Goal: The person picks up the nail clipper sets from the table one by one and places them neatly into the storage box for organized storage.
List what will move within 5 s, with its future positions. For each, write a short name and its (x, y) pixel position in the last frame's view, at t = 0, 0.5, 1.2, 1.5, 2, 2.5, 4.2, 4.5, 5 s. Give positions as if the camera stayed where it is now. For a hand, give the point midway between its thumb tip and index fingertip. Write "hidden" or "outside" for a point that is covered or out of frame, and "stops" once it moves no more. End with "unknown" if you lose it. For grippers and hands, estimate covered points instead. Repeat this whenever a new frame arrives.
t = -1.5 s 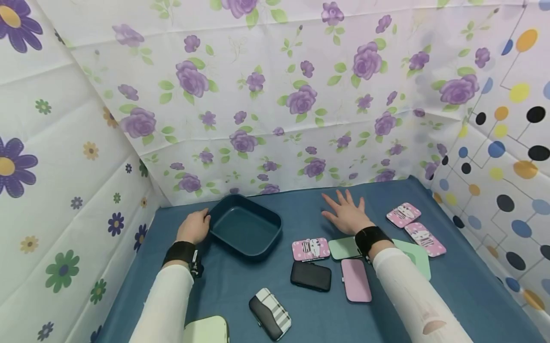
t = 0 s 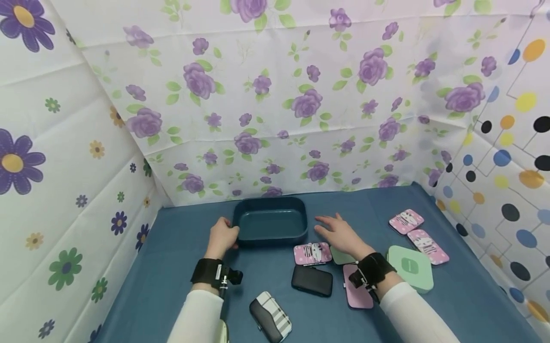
dark teal storage box: (270, 221) (282, 222) (284, 222) stops
left hand: (232, 225) (243, 226) stops
right hand: (312, 221) (317, 222) (320, 227) stops

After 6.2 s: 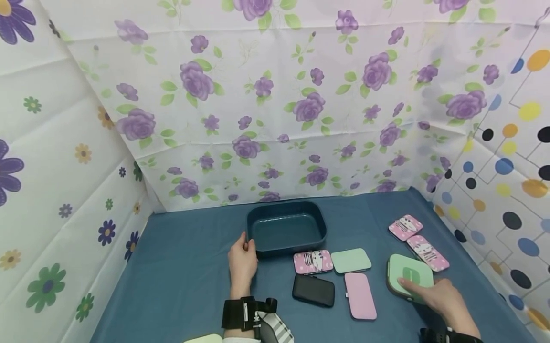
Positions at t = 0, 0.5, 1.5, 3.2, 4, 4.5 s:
mint green square nail clipper case: (410, 277) (410, 278) (409, 277) hidden (318, 227) (299, 221)

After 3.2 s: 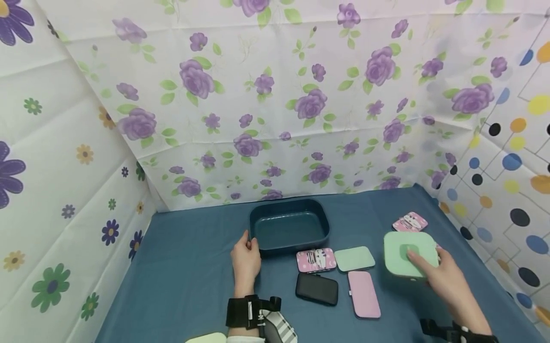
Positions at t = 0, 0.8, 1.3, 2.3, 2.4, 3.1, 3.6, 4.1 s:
mint green square nail clipper case: hidden (321, 226) (301, 220) (280, 226) (279, 227) (272, 234) stops

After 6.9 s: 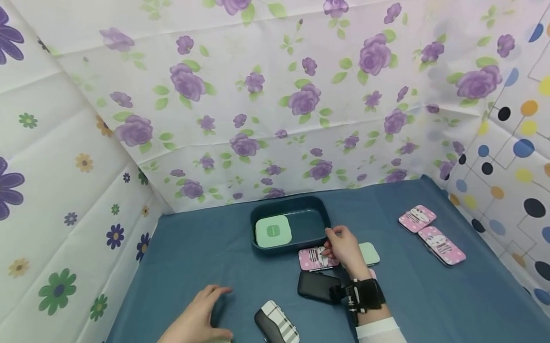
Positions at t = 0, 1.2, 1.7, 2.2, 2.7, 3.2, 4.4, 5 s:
cream square nail clipper case: (218, 341) (216, 339) (218, 337) (220, 336) (221, 334) (225, 329) (230, 292) (244, 257)
left hand: (232, 306) (223, 334) unknown

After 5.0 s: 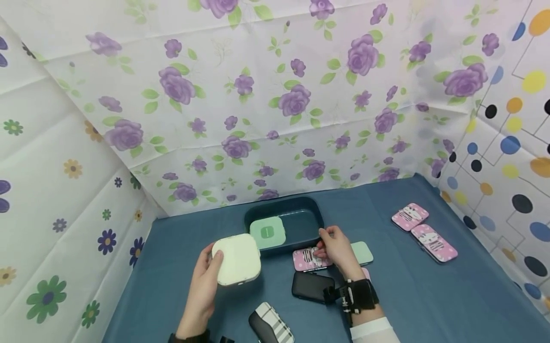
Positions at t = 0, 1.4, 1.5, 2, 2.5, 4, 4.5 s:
cream square nail clipper case: (236, 259) (283, 224) (285, 224) (287, 224) (291, 224) (302, 227) (302, 226)
left hand: (216, 242) (264, 212) (265, 212) (267, 212) (275, 213) (286, 222) (287, 222)

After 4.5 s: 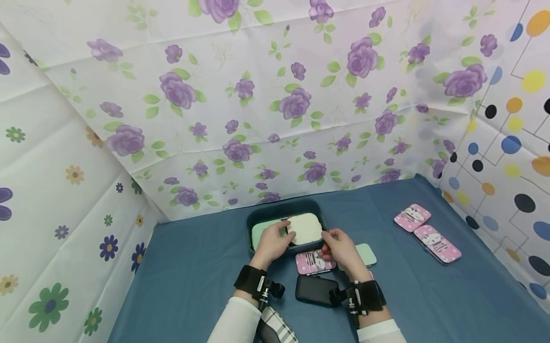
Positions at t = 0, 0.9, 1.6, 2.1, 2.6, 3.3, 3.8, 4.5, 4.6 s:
left hand: (289, 225) (282, 224) (284, 294) (283, 322) (274, 327) (275, 330) (275, 329) (286, 329) (285, 327)

